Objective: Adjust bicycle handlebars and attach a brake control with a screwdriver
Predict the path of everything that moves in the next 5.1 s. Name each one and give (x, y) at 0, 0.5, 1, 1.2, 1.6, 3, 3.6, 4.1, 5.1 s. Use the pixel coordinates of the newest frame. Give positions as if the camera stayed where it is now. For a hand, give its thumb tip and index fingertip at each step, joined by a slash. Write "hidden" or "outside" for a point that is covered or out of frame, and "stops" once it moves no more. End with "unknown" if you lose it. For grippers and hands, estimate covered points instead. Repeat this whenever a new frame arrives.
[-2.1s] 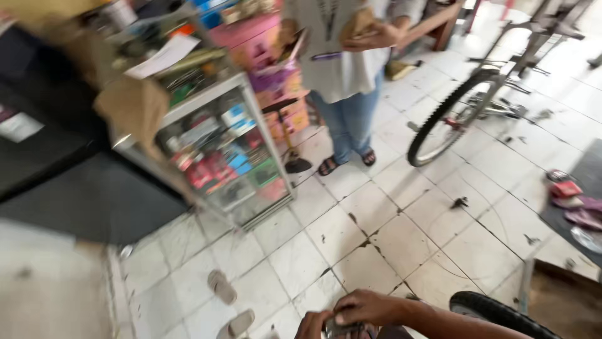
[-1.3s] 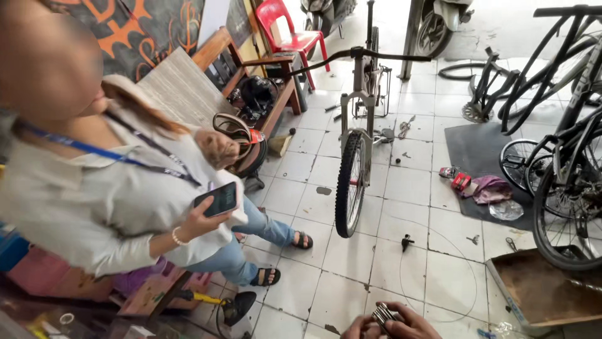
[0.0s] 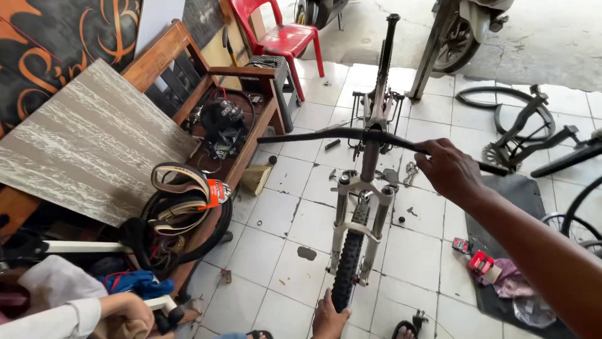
folding bike multi-tool: hidden hidden hidden hidden hidden (422, 218) (434, 215) (425, 226) (393, 244)
black bicycle handlebar: (373, 136) (376, 143) (409, 152) (408, 153) (413, 150) stops
pale pink mountain bike: (373, 155) (374, 158) (396, 158) (393, 154) (397, 145) stops
left hand: (349, 309)/(329, 294) (360, 303)/(344, 293) unknown
right hand: (416, 157)/(416, 150) (413, 150)/(420, 145) (445, 165)/(449, 158) (444, 163)/(447, 156) (453, 157)/(456, 147) (439, 230)/(434, 223) (437, 235)/(437, 198) (443, 230)/(435, 212) (394, 278)/(404, 241)

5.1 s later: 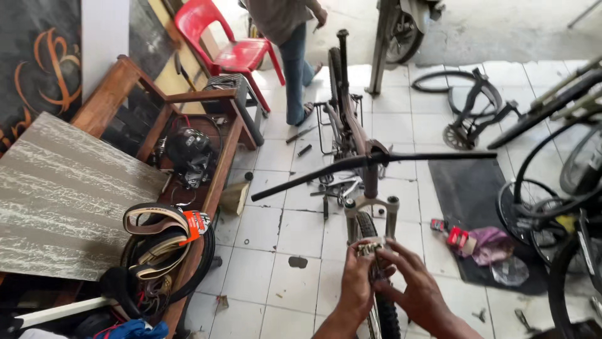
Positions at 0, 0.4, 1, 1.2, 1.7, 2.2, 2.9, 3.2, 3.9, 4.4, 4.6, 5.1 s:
folding bike multi-tool: (372, 252) (380, 236) (376, 196) (390, 212) (386, 183) (387, 206) (389, 205) (391, 209) (374, 207) (376, 208) (377, 209) (377, 196)
black bicycle handlebar: (374, 158) (374, 158) (374, 158) (380, 160) (383, 161) (388, 165) (386, 157) (388, 160) (384, 164) (383, 157) (383, 159) (382, 163)
left hand: (372, 252)/(369, 241) (382, 229)/(382, 231) (374, 176)/(379, 181) (364, 166)/(366, 158) (372, 168)/(379, 155) (376, 175)/(382, 173) (374, 169)/(380, 164) (377, 171)/(381, 167) (376, 173)/(380, 157) (373, 164)/(378, 156) (373, 169)/(378, 163) (376, 173)/(384, 156)
right hand: (378, 284)/(380, 248) (382, 251)/(384, 233) (379, 196)/(377, 189) (382, 196)/(386, 195) (380, 174)/(382, 187) (386, 180)/(384, 187) (378, 182)/(379, 185) (379, 183)/(379, 188) (382, 180)/(375, 188) (384, 181)/(377, 186) (382, 184)/(376, 188) (380, 183)/(376, 194)

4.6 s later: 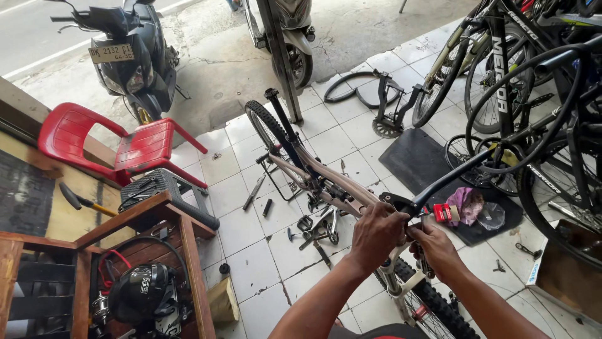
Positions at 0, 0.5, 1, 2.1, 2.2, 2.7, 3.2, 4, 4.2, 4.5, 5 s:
folding bike multi-tool: (423, 257) (418, 245) (416, 239) (426, 256) (430, 262) (435, 269) (417, 244) (413, 257) (412, 263) stops
left hand: (404, 224)/(405, 216) (410, 226)/(400, 203) (406, 227)/(401, 205) stops
right hand: (411, 228)/(406, 235) (411, 230)/(414, 243) (406, 234)/(411, 233) (413, 240)/(410, 245) (414, 238)/(410, 244) (411, 251)/(413, 245) (416, 248)/(414, 242) (403, 235)/(399, 233) (405, 233)/(397, 236) (407, 234)/(402, 237) (409, 236)/(404, 240)

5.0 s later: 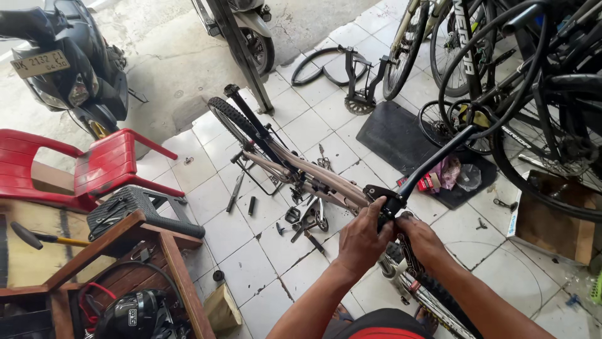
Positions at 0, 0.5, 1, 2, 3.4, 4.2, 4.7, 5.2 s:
folding bike multi-tool: (407, 252) (408, 249) (411, 253) (412, 256) (401, 236) (391, 220) stops
left hand: (390, 226)/(385, 198) (393, 223)/(385, 198) (392, 223)/(384, 198) (392, 219)/(389, 209) (394, 231)/(406, 230) (382, 215)/(392, 210) (378, 215)/(393, 210) (376, 217)/(391, 213)
right hand: (398, 221)/(394, 225) (396, 222)/(391, 227) (397, 225)/(393, 230) (399, 226)/(398, 223) (397, 228)/(403, 229) (393, 213)/(399, 211) (393, 217)/(396, 212) (388, 218)/(393, 209)

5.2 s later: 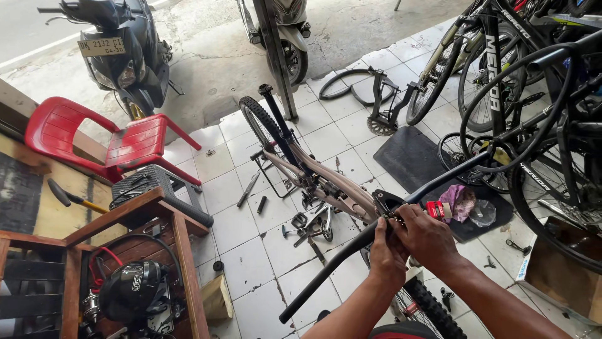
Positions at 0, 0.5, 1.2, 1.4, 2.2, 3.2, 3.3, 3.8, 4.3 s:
folding bike multi-tool: (396, 226) (421, 259) (448, 305) (450, 309) (446, 303) (427, 271) (422, 273) (425, 272) (407, 234)
left hand: (382, 221)/(397, 221) (406, 246)/(426, 261) (383, 239)/(367, 229) (389, 237)/(378, 238) (387, 234)/(377, 218) (400, 255)/(401, 248) (402, 258)/(404, 253) (395, 250)/(395, 248) (398, 233)/(402, 231)
right hand: (393, 223)/(398, 216) (414, 254)/(409, 247) (428, 273)/(419, 275) (431, 279)/(422, 281) (426, 272)/(415, 273) (415, 236)/(407, 233) (411, 238)/(403, 234) (407, 239)/(408, 240) (400, 229)/(404, 226)

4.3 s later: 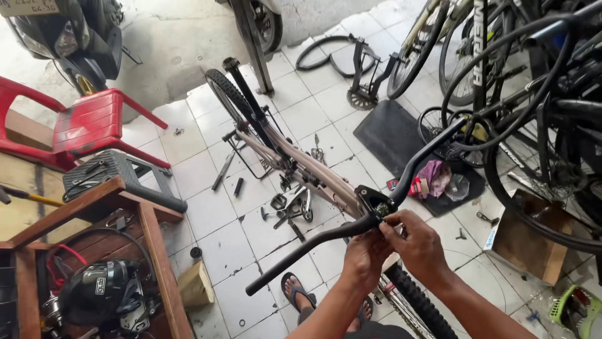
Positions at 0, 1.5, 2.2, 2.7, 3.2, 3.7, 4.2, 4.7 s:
folding bike multi-tool: (391, 230) (394, 225) (390, 222) (388, 222) (384, 220) (385, 223) (381, 222) (388, 226)
left hand: (381, 227)/(386, 226) (378, 222)/(382, 220) (380, 220)/(380, 218) (386, 222)/(388, 219) (365, 218)/(382, 219) stops

